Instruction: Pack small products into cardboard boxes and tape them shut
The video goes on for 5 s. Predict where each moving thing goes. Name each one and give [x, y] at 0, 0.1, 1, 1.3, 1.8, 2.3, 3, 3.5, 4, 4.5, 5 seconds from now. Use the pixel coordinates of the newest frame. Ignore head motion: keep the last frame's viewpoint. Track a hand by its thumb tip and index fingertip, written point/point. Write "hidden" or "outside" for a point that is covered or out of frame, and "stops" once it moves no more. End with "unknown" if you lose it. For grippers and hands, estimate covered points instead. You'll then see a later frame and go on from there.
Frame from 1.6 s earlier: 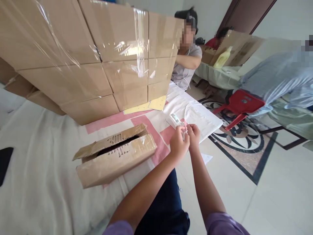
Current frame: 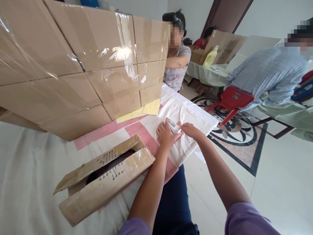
brown cardboard box with black print: [108, 180] [108, 180] [108, 180] [108, 180] [108, 180] [114, 177] [115, 173] [116, 178] [118, 178] [115, 175] [196, 176]
strip of clear tape: hidden hidden hidden hidden hidden [76, 223] [95, 190] [96, 186] [102, 183] [102, 183] hidden
left hand: [180, 132]/[167, 119] [180, 132]/[166, 119] [179, 130]/[175, 122] [182, 133]/[181, 131] [171, 197]/[173, 201] [85, 193]/[89, 196] [98, 179]/[95, 183] [98, 179]/[95, 180] [98, 176]/[90, 172] [97, 166]/[94, 158] [119, 150]/[118, 146]

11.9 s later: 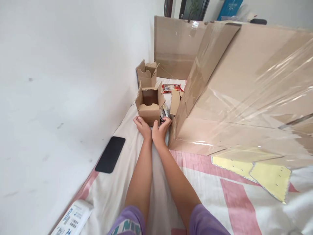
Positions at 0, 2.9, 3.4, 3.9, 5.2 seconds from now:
brown cardboard box with notched flaps: [149, 106] hidden hidden outside outside
right hand: [157, 122]/[161, 117] outside unknown

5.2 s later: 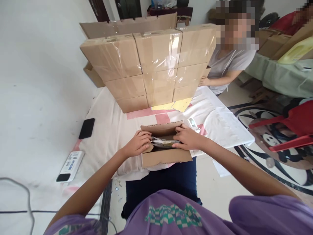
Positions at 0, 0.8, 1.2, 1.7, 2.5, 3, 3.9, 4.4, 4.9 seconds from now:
brown cardboard box with notched flaps: [165, 145] [168, 149] [166, 145] [168, 144] [163, 135] [159, 133] stops
left hand: [149, 145]/[151, 146] [139, 159]/[145, 150] [150, 159]/[152, 153] [155, 150]/[161, 139] [158, 145]/[159, 135] [203, 136]/[194, 122] [199, 133]/[192, 118] stops
right hand: [171, 146]/[177, 144] [189, 145]/[181, 142] [198, 153]/[185, 142] [186, 146]/[183, 138] [199, 127]/[196, 125] [195, 126]/[198, 127] [201, 132]/[206, 135] [199, 133]/[205, 137] [201, 132]/[203, 136]

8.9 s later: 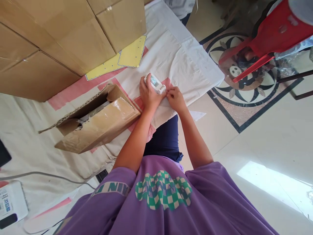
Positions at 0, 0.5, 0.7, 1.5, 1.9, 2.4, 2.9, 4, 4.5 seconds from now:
brown cardboard box with notched flaps: [95, 120] [95, 120] [95, 120] [102, 122] [99, 122] [96, 120] [97, 116] [100, 117] [105, 119]
strip of clear tape: [167, 92] [168, 105] [162, 122] [64, 143] [73, 130] [76, 126] [76, 120] [78, 115] hidden
left hand: [163, 90]/[150, 74] [164, 101]/[163, 93] [161, 125]/[164, 125] [59, 142]/[66, 138] [74, 131]/[78, 130] [76, 128]/[75, 126] [72, 120]/[73, 119] [71, 117]/[68, 109] [73, 113]/[74, 113]
right hand: [166, 94]/[167, 99] [172, 107]/[172, 110] [160, 123]/[161, 122] [99, 122]/[94, 108] [98, 123]/[92, 109] [97, 122]/[90, 109] [98, 121]/[92, 111] [98, 122]/[92, 113] [124, 126]/[120, 81]

